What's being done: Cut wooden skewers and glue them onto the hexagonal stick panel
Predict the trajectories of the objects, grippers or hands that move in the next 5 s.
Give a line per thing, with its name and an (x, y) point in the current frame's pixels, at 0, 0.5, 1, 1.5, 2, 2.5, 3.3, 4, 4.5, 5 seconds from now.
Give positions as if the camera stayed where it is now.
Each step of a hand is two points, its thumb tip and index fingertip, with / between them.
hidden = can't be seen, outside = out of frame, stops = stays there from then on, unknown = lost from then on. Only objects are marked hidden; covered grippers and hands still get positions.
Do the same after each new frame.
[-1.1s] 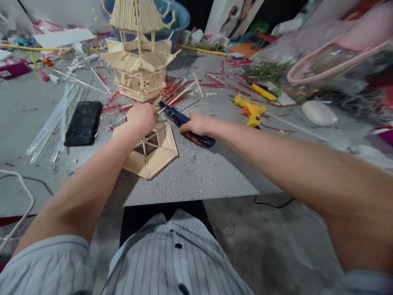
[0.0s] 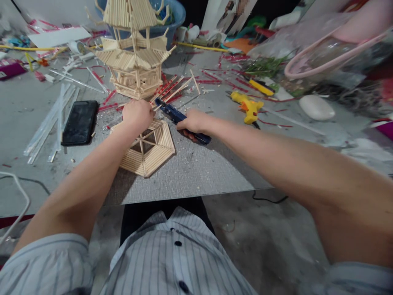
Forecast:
right hand: (177, 131)/(181, 129) (176, 130)/(181, 129) (176, 132)/(179, 132) (167, 121)/(178, 129) (166, 122)/(177, 130) (166, 123)/(177, 131) (166, 121)/(176, 130) stops

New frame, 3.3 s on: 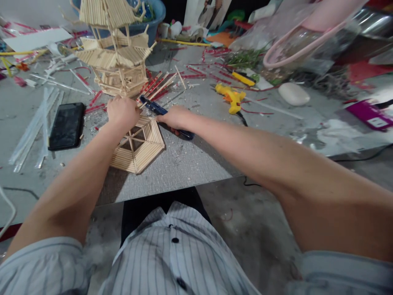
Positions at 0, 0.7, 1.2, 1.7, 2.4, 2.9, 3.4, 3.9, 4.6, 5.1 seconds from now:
blue pipe cutter: (162, 113) (163, 113) (166, 114) (165, 114) (163, 114) (165, 114) (164, 115) (162, 112) (167, 113) (168, 94)
long wooden skewer: (158, 90) (159, 91) (158, 93) (158, 95) (158, 89) (157, 92) (158, 92) (158, 82) (160, 83) (172, 73)
left hand: (139, 111)/(134, 111) (140, 109)/(136, 110) (142, 108)/(138, 112) (141, 109)/(137, 112) (140, 110)/(139, 111) (141, 108)/(138, 111) (142, 108)/(140, 109) (139, 106)/(141, 109) (144, 104)/(141, 111) (145, 98)/(142, 95)

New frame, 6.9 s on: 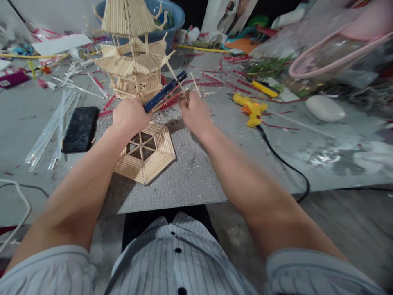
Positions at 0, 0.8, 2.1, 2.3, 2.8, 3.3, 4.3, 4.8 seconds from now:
blue pipe cutter: (162, 94) (164, 94) (166, 96) (167, 96) (169, 94) (168, 96) (187, 94) (188, 85)
long wooden skewer: (178, 82) (182, 82) (185, 85) (186, 84) (186, 84) (187, 85) (213, 97) (220, 79)
left hand: (151, 112)/(140, 110) (152, 114)/(145, 111) (151, 115)/(147, 111) (152, 115)/(147, 111) (153, 116)/(148, 113) (153, 116)/(148, 113) (162, 120)/(160, 118) (171, 124)/(173, 112)
right hand: (181, 100)/(181, 100) (183, 88)/(181, 102) (185, 86)/(179, 101) (184, 84)/(179, 97) (187, 84)/(185, 101) (185, 84)/(188, 102) (157, 103)/(156, 104) (157, 103)/(163, 103)

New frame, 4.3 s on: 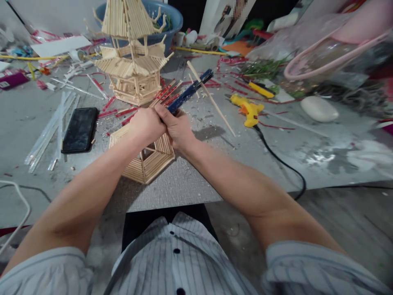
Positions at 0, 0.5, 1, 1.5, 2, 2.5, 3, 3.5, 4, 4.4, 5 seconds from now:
blue pipe cutter: (186, 95) (187, 87) (187, 79) (182, 87) (169, 94) (174, 102) (167, 94) (175, 91) (222, 57) (212, 68) (210, 89)
long wooden skewer: (211, 98) (218, 80) (208, 45) (193, 49) (195, 34) (213, 48) (191, 48) (223, 35) (175, 2) (177, 112) (177, 112)
left hand: (162, 120)/(160, 119) (171, 125)/(173, 113) (174, 107)/(166, 116) (160, 79)/(152, 55) (146, 69)/(144, 78) (151, 84)/(150, 91) (161, 101)/(158, 104) (171, 105)/(158, 117) unknown
right hand: (157, 104)/(156, 105) (157, 104)/(163, 104) (177, 101)/(177, 99) (181, 101)/(172, 100) (165, 120)/(164, 109) (169, 124)/(159, 96) (169, 108)/(170, 111) (176, 101)/(174, 99) (233, 59)/(223, 52) (215, 83)/(210, 83) (217, 89)/(213, 91)

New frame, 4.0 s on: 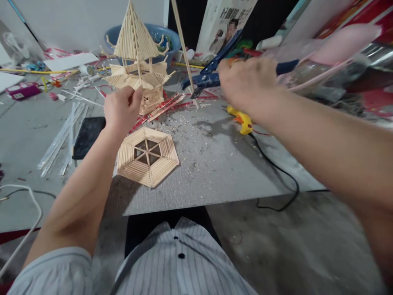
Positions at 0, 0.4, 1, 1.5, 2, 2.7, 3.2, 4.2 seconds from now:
blue pipe cutter: (218, 75) (209, 84) (209, 101) (186, 100) (182, 113) (240, 75) (291, 79) (281, 68)
long wooden skewer: (183, 45) (182, 122) (182, 122) (182, 122) (182, 122) (182, 122) (182, 122) (189, 111)
right hand: (227, 77)/(219, 71) (213, 97)/(208, 96) (215, 101)/(211, 102) (184, 121)/(191, 121) (179, 135)/(176, 117) (218, 122)/(219, 120) (256, 106)/(267, 102) (235, 109)/(237, 106)

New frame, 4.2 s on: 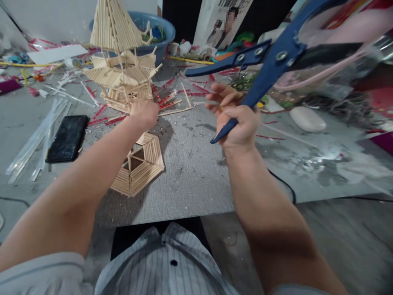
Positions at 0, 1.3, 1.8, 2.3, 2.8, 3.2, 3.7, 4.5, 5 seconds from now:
blue pipe cutter: (276, 61) (204, 88) (192, 99) (215, 96) (212, 93) (191, 102) (175, 122) (228, 93) (238, 95)
long wooden skewer: (175, 111) (150, 73) (167, 100) (165, 92) (168, 94) (147, 86) (150, 83) (174, 125) (179, 128)
left hand: (158, 119)/(157, 115) (139, 123)/(138, 126) (153, 137)/(151, 139) (144, 131)/(143, 134) (144, 133)/(144, 134) (136, 125)/(138, 128) (143, 127)/(142, 124) (158, 148)/(164, 142) (158, 153)/(156, 151)

